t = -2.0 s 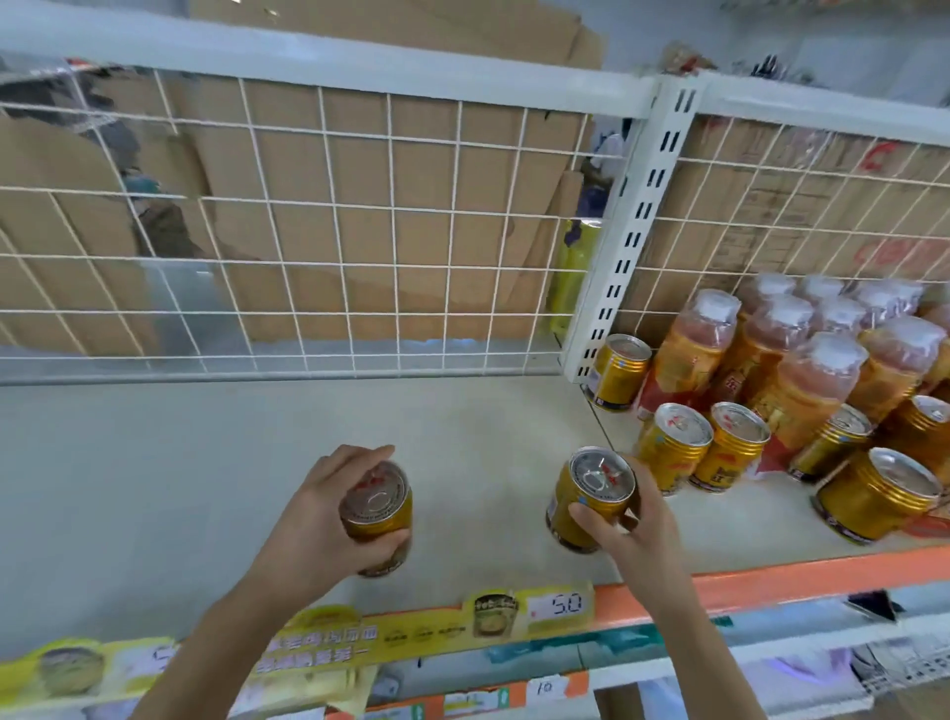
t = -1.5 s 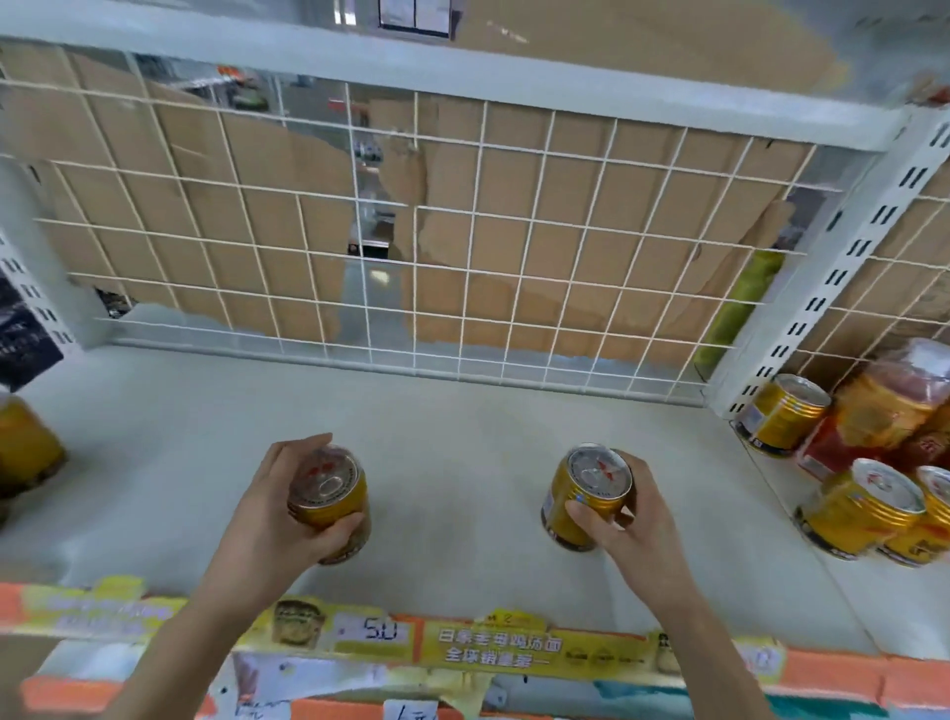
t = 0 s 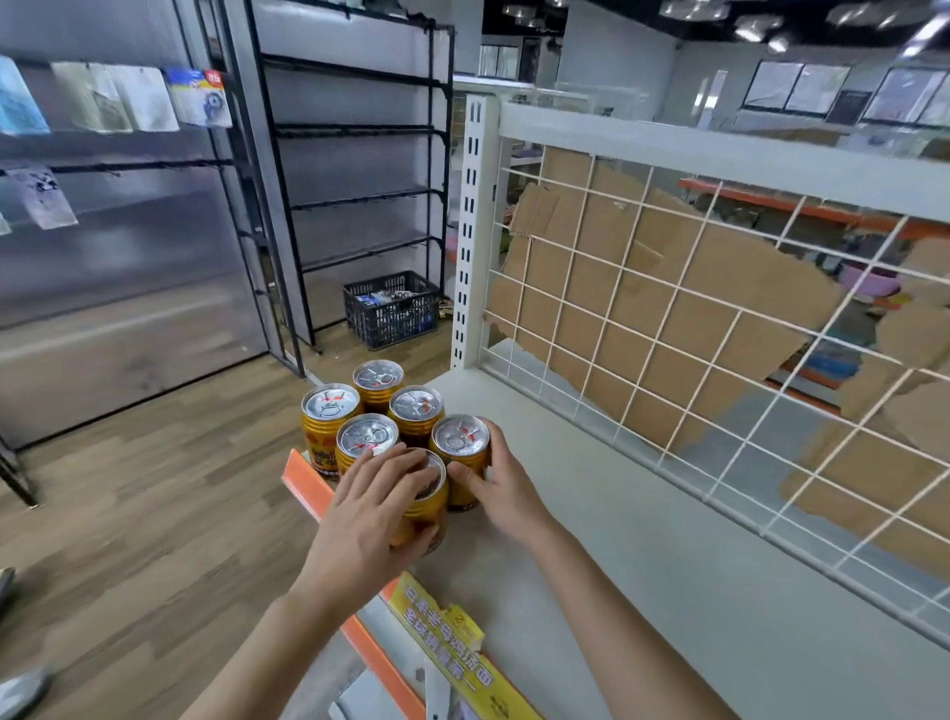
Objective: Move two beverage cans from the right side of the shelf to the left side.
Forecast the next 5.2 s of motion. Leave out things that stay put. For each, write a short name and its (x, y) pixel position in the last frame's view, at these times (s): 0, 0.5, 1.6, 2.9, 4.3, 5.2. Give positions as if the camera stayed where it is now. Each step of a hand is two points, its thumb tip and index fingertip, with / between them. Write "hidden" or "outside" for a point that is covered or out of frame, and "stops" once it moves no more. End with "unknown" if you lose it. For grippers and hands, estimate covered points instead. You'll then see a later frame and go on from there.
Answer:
gold beverage can: (422, 493) (427, 492) hidden hidden hidden (399, 478)
gold beverage can: hidden hidden hidden hidden outside (578, 657)
left hand: (436, 522)/(435, 475) (430, 526)/(432, 477) outside unknown
right hand: (443, 463)/(463, 421) (451, 455)/(492, 413) unknown

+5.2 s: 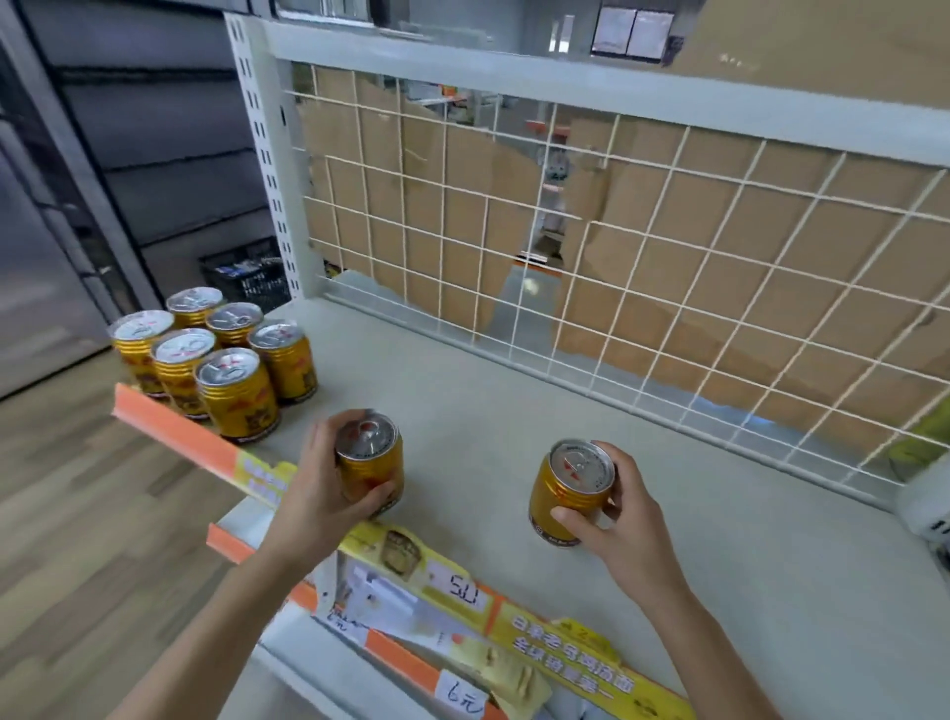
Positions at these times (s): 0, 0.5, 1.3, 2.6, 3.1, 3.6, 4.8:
gold beverage can: (370, 460) (299, 418) (283, 413) hidden hidden hidden hidden
gold beverage can: (572, 491) (407, 411) (329, 381) stops
gold beverage can: outside outside outside outside outside outside (854, 602)
left hand: (392, 487)/(371, 418) (318, 459)/(293, 395) (298, 452)/(277, 394) (588, 546)/(568, 479) outside/(910, 571) outside outside
right hand: (549, 515)/(582, 451) (392, 433)/(411, 374) (314, 392)/(332, 339) outside outside outside outside

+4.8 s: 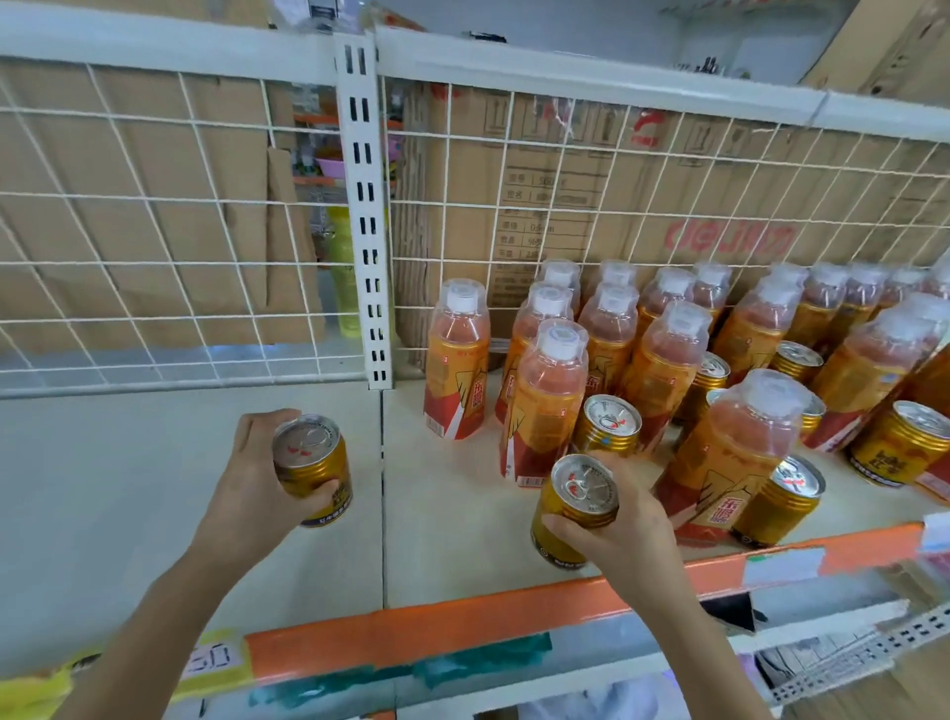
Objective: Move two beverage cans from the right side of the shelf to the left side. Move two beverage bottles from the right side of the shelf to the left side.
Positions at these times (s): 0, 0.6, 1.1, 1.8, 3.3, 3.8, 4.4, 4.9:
gold beverage can: (312, 468) (21, 566) outside outside outside stops
gold beverage can: (574, 509) (420, 490) (166, 490) outside outside stops
left hand: (330, 490)/(300, 414) (49, 585)/outside outside outside outside outside (177, 550)/(197, 490) (366, 402)/(378, 357)
right hand: (542, 520)/(581, 456) (385, 512)/(414, 435) (114, 521)/(152, 435) outside outside (292, 576)/(314, 492) (580, 610)/(609, 537) (596, 479)/(623, 425)

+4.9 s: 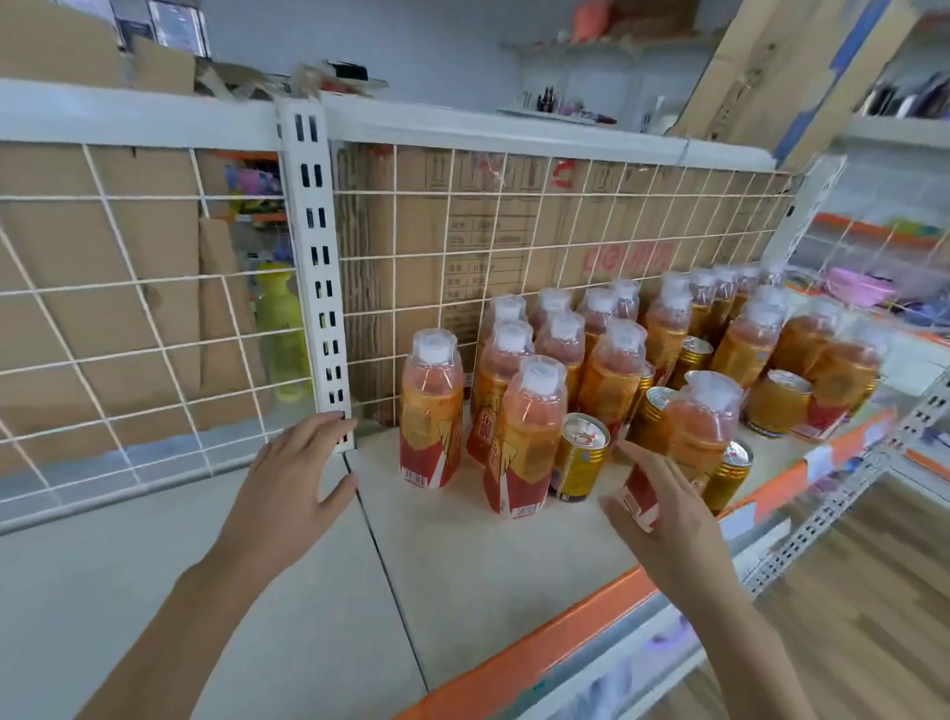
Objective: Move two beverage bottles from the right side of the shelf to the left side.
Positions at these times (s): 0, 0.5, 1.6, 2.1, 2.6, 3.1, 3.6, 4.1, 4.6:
orange drink bottle with white cap: (430, 410) (435, 408) (198, 639) outside outside outside outside outside outside
orange drink bottle with white cap: (527, 436) (525, 434) (483, 525) (235, 571) outside outside outside outside outside
left hand: (353, 474)/(355, 423) (468, 420)/(425, 363) (265, 662)/(177, 593) outside outside unknown
right hand: (599, 497)/(611, 442) (495, 423)/(552, 363) (466, 545)/(480, 454) (173, 617)/(214, 496) outside outside outside outside outside/(470, 682)

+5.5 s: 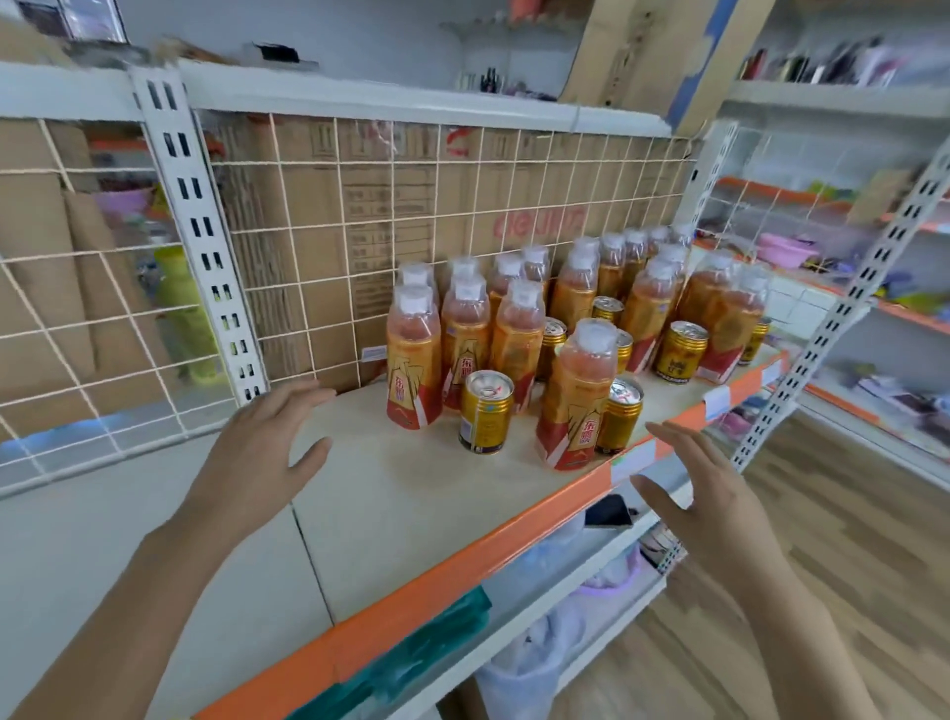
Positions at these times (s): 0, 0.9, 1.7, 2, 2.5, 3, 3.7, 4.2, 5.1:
orange drink bottle with white cap: (414, 358) (413, 360) (319, 462) (204, 515) outside outside outside outside outside
orange drink bottle with white cap: (577, 395) (581, 386) (479, 414) (368, 430) (68, 518) outside outside outside outside
left hand: (323, 443)/(332, 396) (436, 363)/(392, 324) (351, 467)/(281, 410) (246, 518)/(164, 461) outside unknown
right hand: (634, 477)/(646, 426) (558, 382)/(581, 329) (466, 418)/(462, 349) (345, 435)/(348, 373) outside/(31, 429) outside outside outside (554, 566)/(547, 494)

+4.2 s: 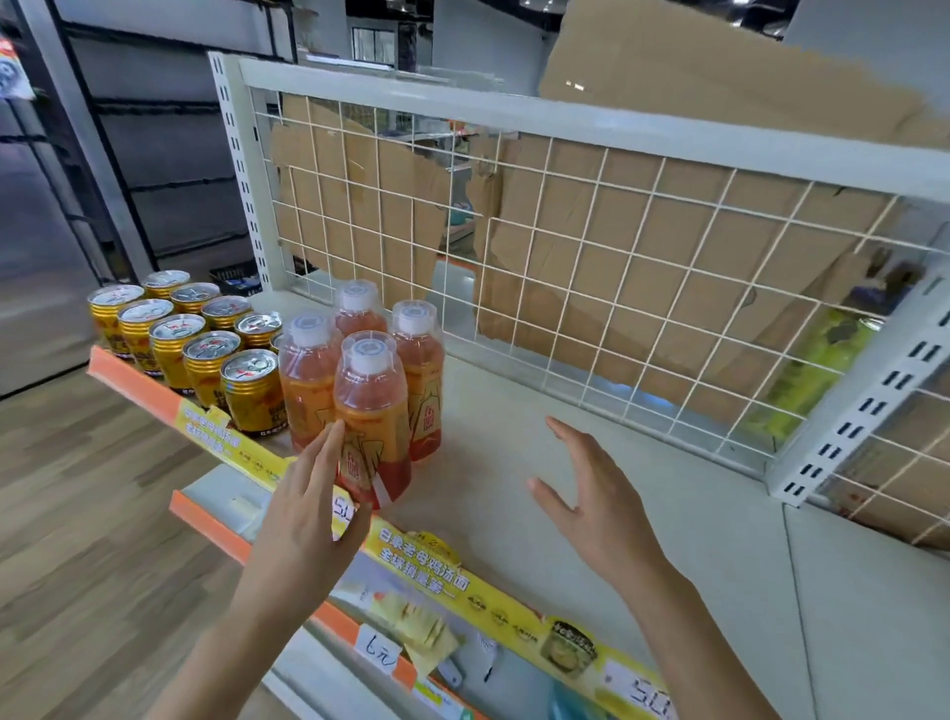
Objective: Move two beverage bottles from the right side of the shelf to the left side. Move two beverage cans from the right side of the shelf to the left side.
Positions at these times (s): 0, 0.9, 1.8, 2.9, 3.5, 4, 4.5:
left hand: (366, 513)/(344, 425) outside/(681, 663) outside outside outside outside outside
right hand: (529, 475)/(544, 412) outside outside outside outside outside outside/(285, 635)

